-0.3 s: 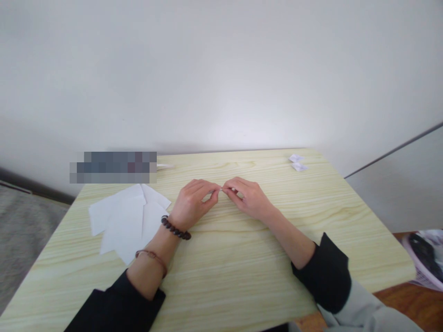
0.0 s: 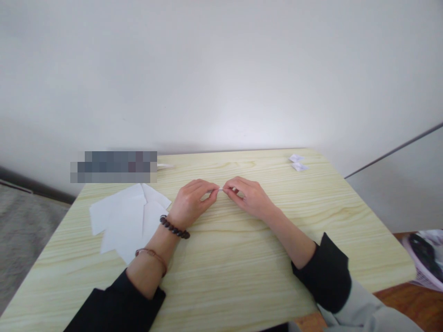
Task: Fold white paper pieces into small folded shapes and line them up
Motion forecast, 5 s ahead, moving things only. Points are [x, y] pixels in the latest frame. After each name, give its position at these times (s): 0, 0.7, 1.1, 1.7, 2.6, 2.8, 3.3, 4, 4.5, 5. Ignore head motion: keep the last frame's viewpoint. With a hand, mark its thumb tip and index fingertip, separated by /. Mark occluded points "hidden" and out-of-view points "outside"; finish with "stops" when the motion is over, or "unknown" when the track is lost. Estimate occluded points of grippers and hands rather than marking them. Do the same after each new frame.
left hand: [216, 191]/[221, 190] [216, 192]/[218, 192] [217, 194]/[219, 192] [218, 191]/[218, 192] [217, 191]/[220, 192] [221, 192]/[220, 193] [220, 194]/[222, 197] [219, 186]/[220, 193] [219, 188]/[217, 182] [222, 192]/[221, 191]
right hand: [226, 191]/[224, 192] [227, 190]/[223, 193] [226, 190]/[225, 193] [227, 191]/[225, 193] [227, 185]/[228, 195] [226, 186]/[227, 191] [224, 193]/[225, 201] [225, 188]/[225, 197] [225, 190]/[221, 182] [222, 193]/[230, 201]

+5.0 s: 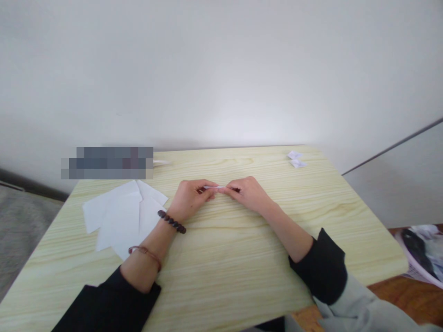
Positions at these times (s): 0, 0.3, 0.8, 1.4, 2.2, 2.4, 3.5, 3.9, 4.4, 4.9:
right hand: [220, 190]/[228, 199] [221, 190]/[230, 202] [223, 191]/[228, 199] [224, 190]/[222, 188] [226, 190]/[222, 192] [226, 190]/[222, 192] [226, 190]/[222, 191] stops

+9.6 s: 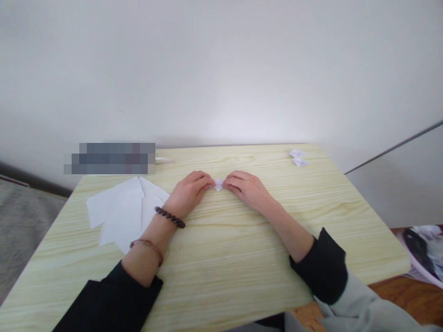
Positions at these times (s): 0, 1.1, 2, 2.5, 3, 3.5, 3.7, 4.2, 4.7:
small folded white paper shape: [218, 184] [218, 186] [218, 187] [218, 187] [219, 182] [221, 179] [228, 174] [279, 171] [304, 167]
left hand: [211, 184]/[216, 186] [212, 183]/[213, 184] [217, 190]/[219, 187] [217, 191]/[219, 187] [212, 183]/[211, 182] [213, 184]/[213, 182] [213, 185]/[215, 181] [223, 192]/[223, 180] [223, 191]/[222, 179]
right hand: [225, 186]/[222, 188] [225, 185]/[223, 186] [221, 189]/[221, 189] [220, 191]/[221, 189] [227, 182]/[227, 184] [230, 177]/[228, 178] [239, 170]/[235, 173] [288, 170]/[285, 175] [315, 169]/[311, 171]

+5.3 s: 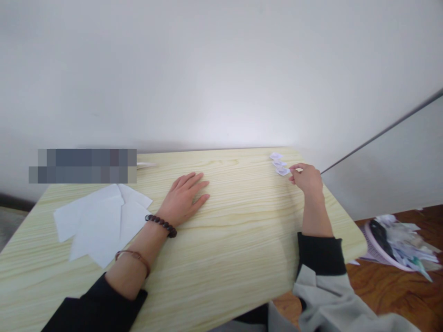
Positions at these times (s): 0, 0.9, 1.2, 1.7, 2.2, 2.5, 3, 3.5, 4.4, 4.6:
white paper sheet: [100, 231] [100, 231] [100, 231] [100, 231] [108, 221] [107, 216] [116, 208] [119, 204] [164, 201] [155, 199]
white paper sheet: [131, 219] [131, 219] [131, 219] [131, 219] [131, 219] [131, 219] [150, 215] [150, 221] [170, 219] [159, 223]
left hand: [208, 196]/[208, 184] [208, 196]/[209, 185] [182, 203]/[185, 191] [152, 216]/[147, 196] [130, 208]/[120, 188] [121, 206]/[125, 192] [130, 205]/[136, 194] [155, 199]/[158, 187] [182, 199]/[180, 167] [173, 197]/[173, 176]
right hand: [292, 172]/[289, 171] [238, 175]/[235, 173] [213, 188]/[209, 184] stops

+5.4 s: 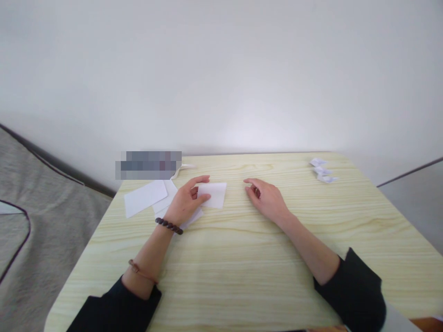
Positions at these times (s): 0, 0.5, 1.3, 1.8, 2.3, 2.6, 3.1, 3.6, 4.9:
white paper sheet: [213, 195] [229, 189] [236, 192] [234, 194] [236, 197] stops
white paper sheet: [192, 218] [167, 217] stops
left hand: [212, 195]/[210, 179] [229, 191]/[222, 165] [232, 189]/[229, 191] [232, 189]/[228, 185] [233, 186]/[230, 188] stops

